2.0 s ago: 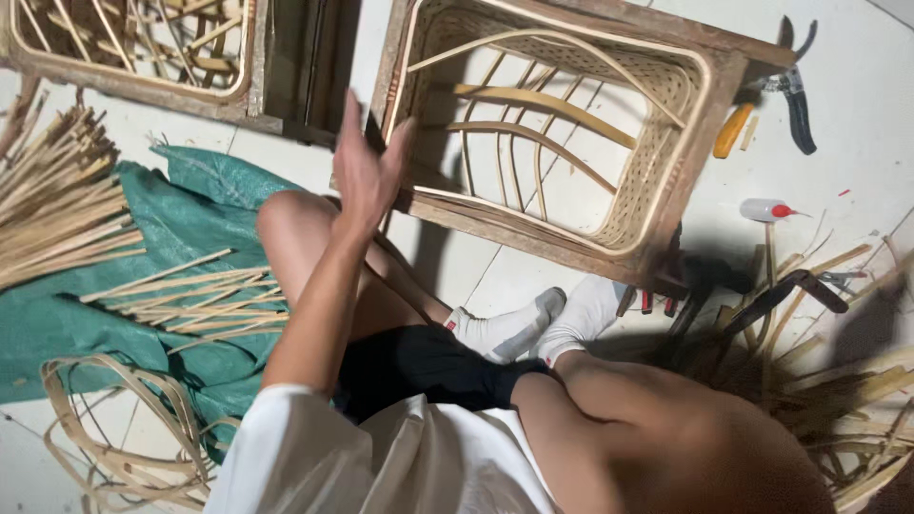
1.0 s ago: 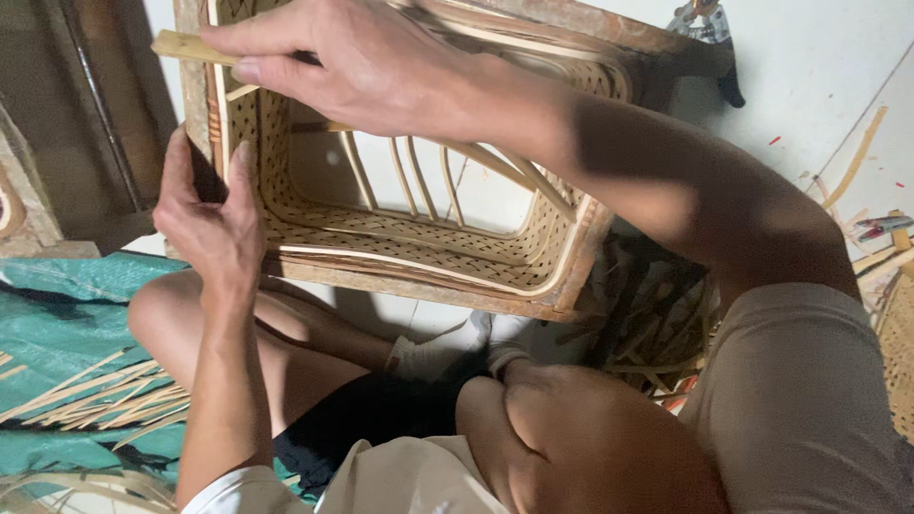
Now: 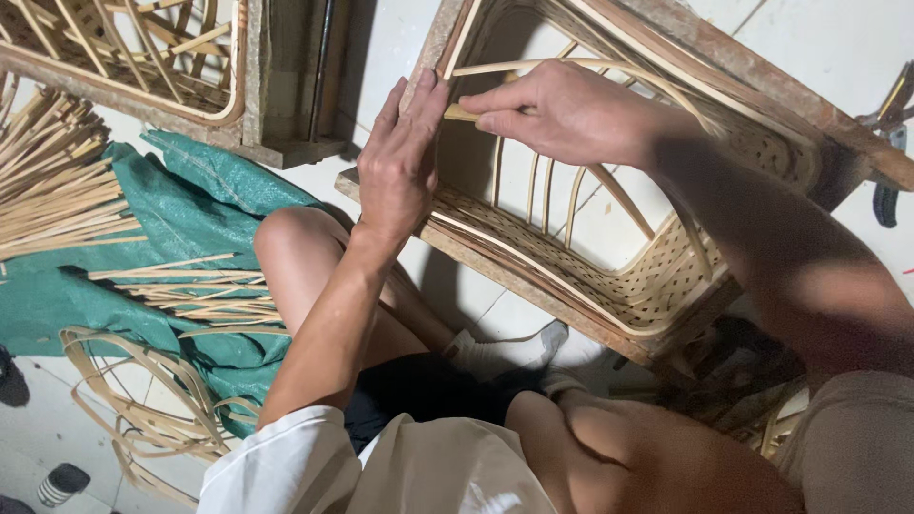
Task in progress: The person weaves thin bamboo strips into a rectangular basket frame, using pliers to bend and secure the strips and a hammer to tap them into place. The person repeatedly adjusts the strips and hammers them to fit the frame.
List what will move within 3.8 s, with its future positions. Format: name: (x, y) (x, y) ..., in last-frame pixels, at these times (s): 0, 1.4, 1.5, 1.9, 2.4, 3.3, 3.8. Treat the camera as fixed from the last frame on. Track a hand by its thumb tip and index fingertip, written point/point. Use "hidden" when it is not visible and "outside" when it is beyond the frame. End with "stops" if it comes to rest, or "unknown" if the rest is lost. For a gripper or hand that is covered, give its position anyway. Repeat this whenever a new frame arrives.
woven basket in wooden frame: (607, 164) (551, 208) (550, 206) (548, 213) (524, 194) (532, 192) (545, 214)
long bamboo strip: (607, 150) (560, 147) stops
left hand: (424, 142)/(444, 81) (509, 347)/(534, 287) (512, 339)/(542, 287) (524, 347)/(555, 297) (523, 331)/(534, 294) (548, 361)/(563, 313) (657, 306)/(643, 297)
right hand: (488, 129)/(468, 109) (739, 418)/(758, 421) (751, 421)/(768, 421) (759, 397)/(770, 390) (762, 404)/(768, 412) (801, 343)/(816, 321) (735, 432)/(735, 425)

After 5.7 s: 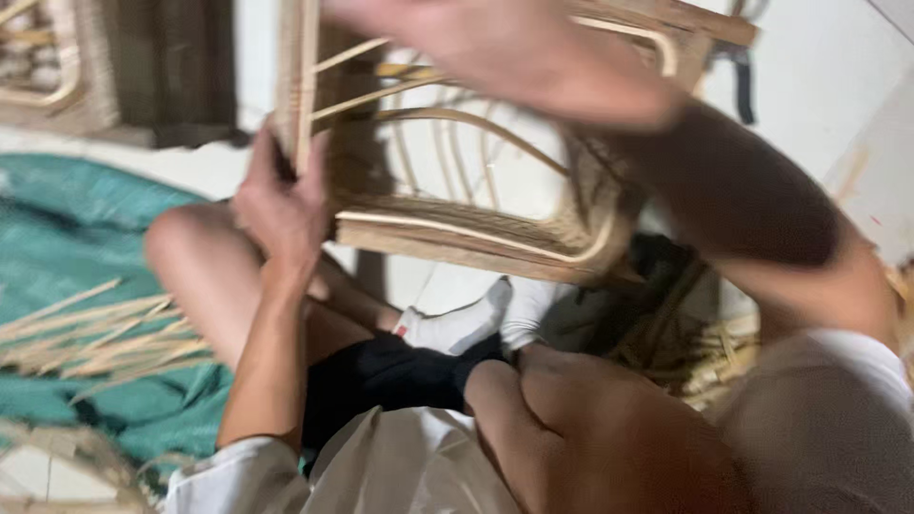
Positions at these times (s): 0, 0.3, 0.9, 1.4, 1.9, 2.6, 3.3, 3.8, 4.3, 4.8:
woven basket in wooden frame: (471, 128) (470, 125) (467, 128) (496, 98) (493, 97) (475, 126) (440, 130) (459, 135) (462, 132) (464, 152)
long bamboo strip: hidden (450, 109) (455, 136) (486, 123) (479, 123) (464, 139) (471, 145) (471, 145) (470, 140) (474, 137)
left hand: (320, 132)/(277, 106) (313, 145)/(272, 120) (309, 150)/(268, 118) (316, 145)/(287, 93) (324, 150)/(321, 107) (312, 166)/(309, 125) (486, 288)/(473, 252) (496, 294)/(513, 231) (517, 187)/(523, 96) (503, 301)/(505, 241)

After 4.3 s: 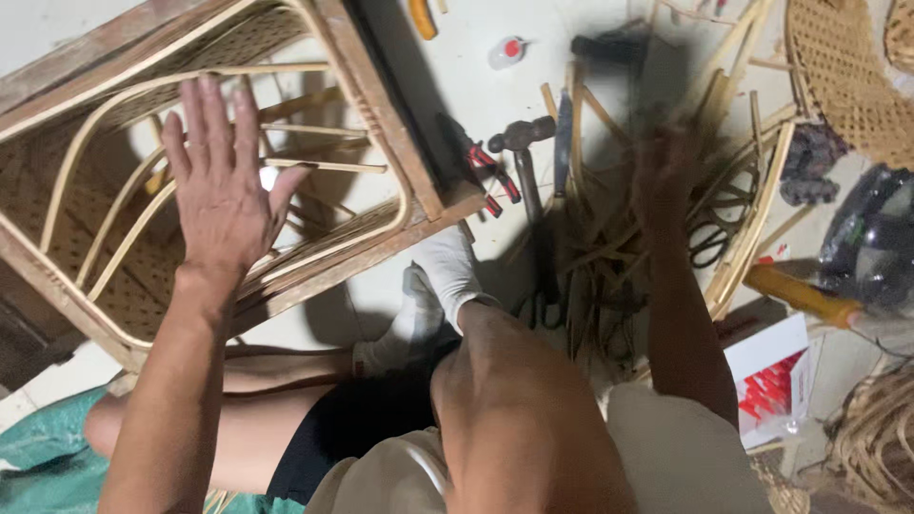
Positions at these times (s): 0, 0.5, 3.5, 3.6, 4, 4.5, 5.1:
long bamboo strip: (228, 164) (213, 150) stops
short bamboo strip: hidden hidden hidden hidden hidden (272, 124) (265, 101)
left hand: (307, 168)/(238, 91) (369, 273)/(334, 221) (238, 34)/outside unknown
right hand: (645, 138)/(647, 138) (653, 113)/(648, 110) (599, 116)/(615, 103) (598, 117)/(613, 104) (618, 9)/(618, 1) (240, 35)/(216, 13) (238, 51)/outside

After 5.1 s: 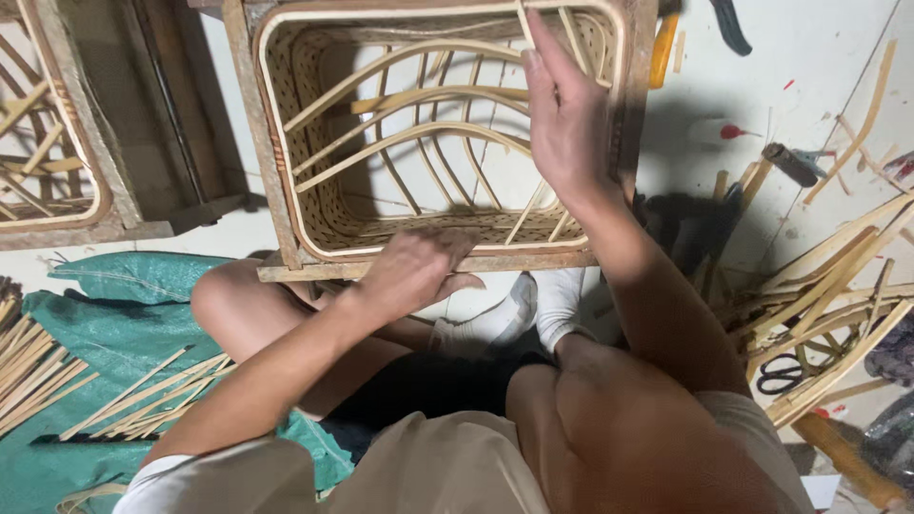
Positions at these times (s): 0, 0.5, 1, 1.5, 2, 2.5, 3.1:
woven basket in wooden frame: (443, 128) (451, 141) (461, 158) (446, 154) (440, 151) (446, 135) (461, 119)
short bamboo strip: (550, 121) (545, 124) (557, 145) stops
right hand: (530, 62)/(534, 10) (523, 62)/(521, 17) (618, 180)/(664, 137) (599, 254)/(624, 221) (627, 464)/(602, 421) (700, 349)/(690, 336) (500, 120)/(503, 93)

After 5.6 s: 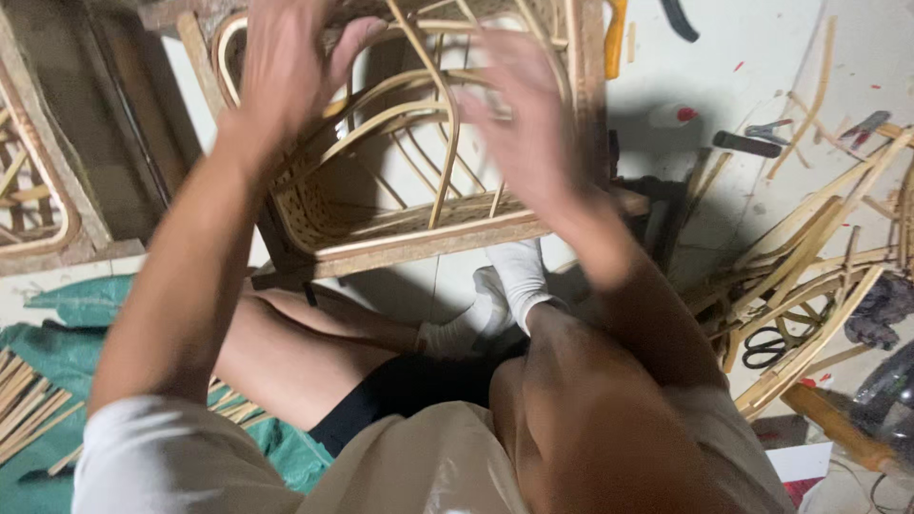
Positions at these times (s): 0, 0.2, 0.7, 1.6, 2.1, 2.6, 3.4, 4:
woven basket in wooden frame: (407, 121) (405, 127) (389, 124) (397, 118) (401, 112) (403, 113) (424, 119) (433, 117)
short bamboo strip: (451, 107) (451, 107) (436, 119) (455, 101) (455, 101) (455, 101) (455, 101) (467, 95)
red-handled pliers: (605, 210) (605, 210) (605, 210) (664, 204) (646, 160) (610, 146) (591, 179) (558, 175)
left hand: (366, 59)/(348, 22) (401, 221)/(404, 219) (434, 238)/(432, 224) (505, 228)/(500, 225) (515, 214)/(521, 208) (529, 215)/(534, 213) (425, 210)/(421, 200) (490, 225)/(487, 218)
right hand: (482, 94)/(499, 68) (690, 196)/(690, 187) (615, 232)/(622, 233) (652, 235)/(651, 229) (706, 176)/(665, 147) (657, 161)/(665, 146) (671, 148)/(636, 127) (646, 176)/(637, 166)

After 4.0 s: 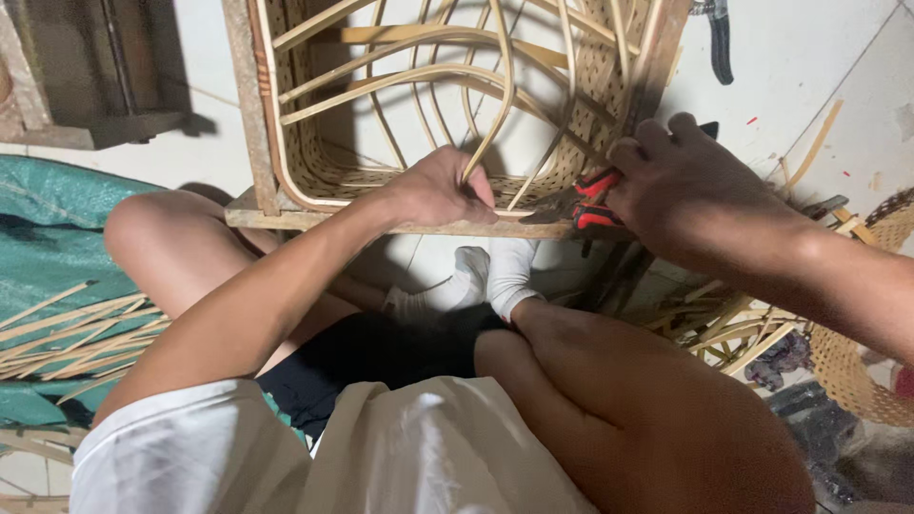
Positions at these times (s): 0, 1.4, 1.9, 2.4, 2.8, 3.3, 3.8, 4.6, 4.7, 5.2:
woven basket in wooden frame: (457, 93) (443, 79) (432, 85) (430, 86) (438, 81) (437, 82) (431, 88) (456, 83) (460, 78) (458, 59)
red-handled pliers: (586, 204) (551, 268) (551, 268) (551, 268) (551, 268) (551, 268) (551, 268) (551, 268) (551, 268) hidden
ball-peen hammer: hidden (625, 239) (634, 271) (722, 78) outside outside outside outside outside outside
left hand: (489, 222)/(487, 214) (329, 93)/(324, 45) outside outside outside outside outside outside outside (300, 140)/(253, 93)
right hand: (659, 225)/(651, 211) (597, 248)/(625, 246) (624, 261)/(632, 262) (722, 84)/(707, 71) outside outside outside outside outside outside

